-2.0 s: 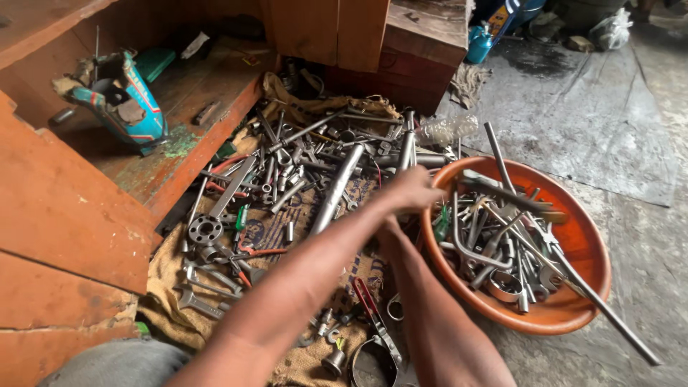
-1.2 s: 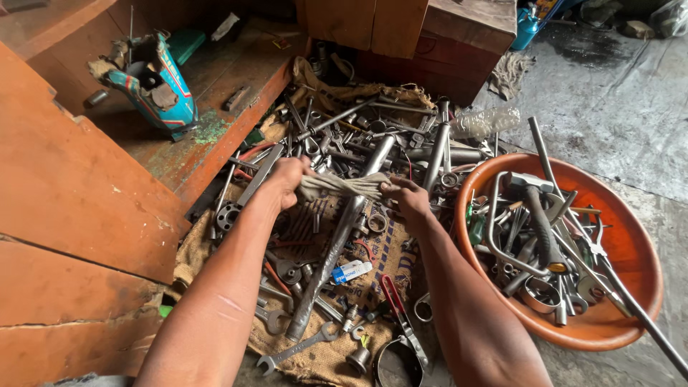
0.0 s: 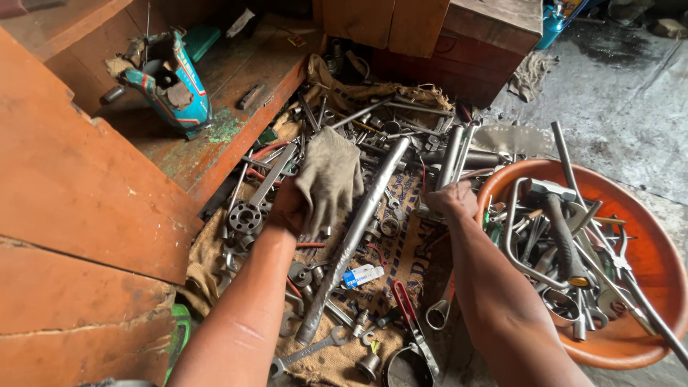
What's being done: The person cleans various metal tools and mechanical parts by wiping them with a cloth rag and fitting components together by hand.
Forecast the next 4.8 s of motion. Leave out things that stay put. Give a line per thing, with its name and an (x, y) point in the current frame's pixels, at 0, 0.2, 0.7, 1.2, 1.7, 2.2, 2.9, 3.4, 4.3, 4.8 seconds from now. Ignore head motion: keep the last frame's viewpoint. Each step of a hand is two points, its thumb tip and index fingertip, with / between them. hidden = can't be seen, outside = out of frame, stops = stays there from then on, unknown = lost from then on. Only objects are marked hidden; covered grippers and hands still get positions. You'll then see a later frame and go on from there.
grey cloth glove rag: (329, 175) (331, 188) (340, 206) (323, 195) (358, 137) (319, 195) (336, 198) (340, 148) (344, 165) (361, 163)
large double-ended ring spanner: (460, 163) (454, 172) (397, 198) (365, 207) (348, 151) (392, 194) (413, 175) (403, 198) (352, 180) (355, 205)
left hand: (309, 164)/(331, 168) (319, 184)/(332, 170) (346, 191)/(351, 200) (325, 178)/(330, 174) (344, 131)/(344, 120) (312, 183)/(313, 193) (340, 154)/(327, 173) (332, 151)/(339, 138) (337, 130)/(349, 153) (360, 143)/(359, 160)
right hand: (428, 194)/(451, 201) (423, 199)/(439, 209) (359, 213)/(353, 215) (395, 199)/(401, 181) (344, 175)/(338, 167) (354, 183)/(353, 193) (360, 159)/(364, 172) (376, 175)/(368, 179) (340, 156)/(348, 153) (348, 180)/(360, 148)

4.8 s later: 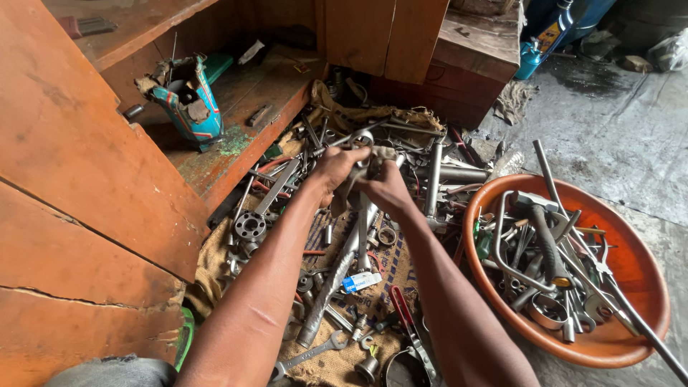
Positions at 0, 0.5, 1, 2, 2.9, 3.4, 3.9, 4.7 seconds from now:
grey cloth glove rag: (365, 172) (374, 166) (362, 173) (350, 198) (357, 202) (355, 226) (355, 196) (375, 212)
large double-ended ring spanner: (363, 202) (357, 203) (356, 207) (359, 183) (369, 183) (345, 173) (286, 153) (289, 159)
left hand: (366, 153)/(365, 168) (347, 159)/(346, 151) (341, 156)/(336, 150) (355, 150)/(359, 146) (363, 150)/(367, 146) (302, 121)/(305, 100) (318, 137)/(318, 149) (308, 136)/(306, 143)
right hand: (355, 187)/(365, 160) (389, 160)/(378, 147) (351, 172)/(360, 156) (355, 179)/(351, 178) (356, 185)/(364, 186) (383, 219)/(388, 227) (362, 198)/(356, 188) (387, 186)/(380, 187)

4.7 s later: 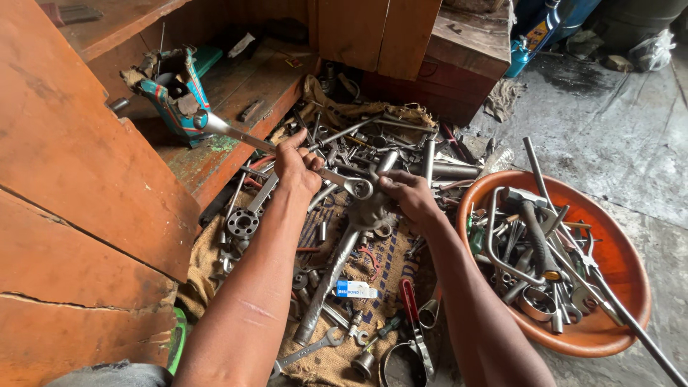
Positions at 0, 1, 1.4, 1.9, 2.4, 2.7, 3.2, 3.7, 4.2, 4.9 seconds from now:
grey cloth glove rag: (372, 209) (345, 181) (379, 186) (378, 195) (395, 216) (413, 198) (489, 236) (526, 251) (503, 223) (473, 222)
large double-ended ring spanner: (285, 155) (295, 166) (286, 160) (289, 169) (295, 166) (310, 157) (479, 172) (556, 214) (522, 199) (522, 199)
left hand: (305, 132)/(303, 139) (308, 140)/(305, 146) (312, 141)/(310, 146) (314, 147)/(312, 159) (291, 135)/(299, 151) (323, 141)/(331, 155) (368, 193)/(367, 195) (363, 209)/(360, 209) (368, 231)/(372, 231) (356, 205)/(365, 200)
right hand: (385, 183)/(378, 184) (344, 190)/(342, 188) (391, 187)/(386, 181) (407, 204)/(376, 197) (422, 224)/(408, 218) (411, 162)/(410, 181) (528, 197)/(521, 210) (649, 246)/(635, 257) (455, 173)/(456, 186) (407, 220)/(407, 209)

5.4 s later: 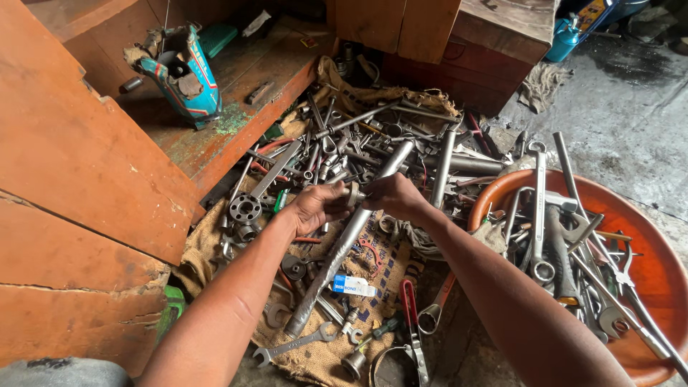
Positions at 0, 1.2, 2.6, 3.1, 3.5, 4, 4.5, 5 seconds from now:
grey cloth glove rag: (486, 239) (486, 239) (486, 239) (486, 239) (486, 239) (478, 230) (438, 223) (390, 213)
flat steel tool with round perforated head: (263, 183) (263, 183) (263, 183) (263, 183) (263, 183) (275, 164) (342, 174) (387, 210)
left hand: (343, 189)/(351, 191) (242, 178)/(244, 171) (228, 193)/(228, 184) (215, 203)/(213, 194) (225, 195)/(223, 190) (261, 190)/(257, 188) (317, 203)/(320, 201) (358, 225)/(356, 221)
right hand: (365, 205)/(363, 193) (389, 228)/(387, 220) (394, 237)/(391, 229) (396, 237)/(392, 229) (402, 238)/(399, 230) (435, 229)/(419, 209) (414, 182)/(401, 178) (378, 220)/(376, 203)

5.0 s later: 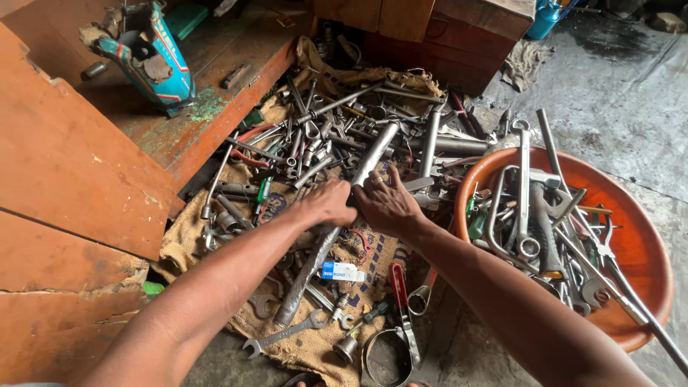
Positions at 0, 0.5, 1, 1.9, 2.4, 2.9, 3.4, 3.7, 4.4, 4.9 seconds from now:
grey cloth glove rag: (371, 199) (400, 197) (438, 181) (332, 359) (332, 359) (332, 361) (355, 211) (370, 161) (418, 138) (377, 156)
flat steel tool with round perforated head: (371, 196) (359, 188) (332, 178) (347, 145) (309, 162) (310, 168) (316, 177) (355, 186) (353, 162) (381, 202)
left hand: (341, 212)/(339, 208) (346, 202)/(341, 203) (308, 193)/(310, 183) (368, 156)/(369, 178) (323, 160)/(335, 162) (327, 165)/(332, 168) (332, 172)/(341, 177) (364, 162)/(380, 166) (360, 169)/(358, 181) (381, 216)/(384, 220)
right hand: (361, 206)/(358, 189) (399, 196)/(398, 178) (441, 156)/(446, 171) (354, 185)/(353, 190) (360, 310)/(332, 295) (378, 345)/(340, 329) (387, 165)/(372, 166) (359, 150)/(363, 148) (414, 133)/(414, 129) (383, 167)/(392, 162)

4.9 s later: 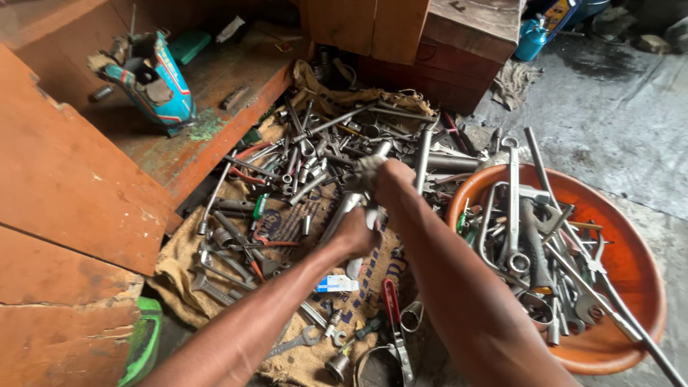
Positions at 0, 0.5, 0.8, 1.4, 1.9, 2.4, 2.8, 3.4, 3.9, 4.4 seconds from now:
grey cloth glove rag: (368, 174) (405, 187) (364, 192) (364, 224) (371, 223) (369, 217) (373, 186) (355, 207) (402, 200) (369, 175)
flat steel tool with round perforated head: (369, 218) (352, 219) (333, 228) (330, 226) (328, 219) (315, 211) (326, 199) (325, 215) (362, 225) (347, 216)
left hand: (370, 232)/(374, 237) (345, 250)/(343, 240) (328, 255)/(323, 249) (306, 226)/(305, 225) (296, 218)/(297, 221) (287, 208)/(286, 212) (300, 220)/(299, 220) (315, 235)/(312, 233) (345, 254)/(348, 245) (355, 266)/(353, 260)
right hand: (374, 185)/(383, 180) (416, 163)/(413, 177) (352, 188)/(355, 186) (351, 211)/(348, 210) (367, 194)/(365, 212) (339, 203)/(349, 225) (366, 165)/(356, 170) (348, 211)/(351, 215) (416, 169)/(413, 167) (350, 173)/(365, 167)

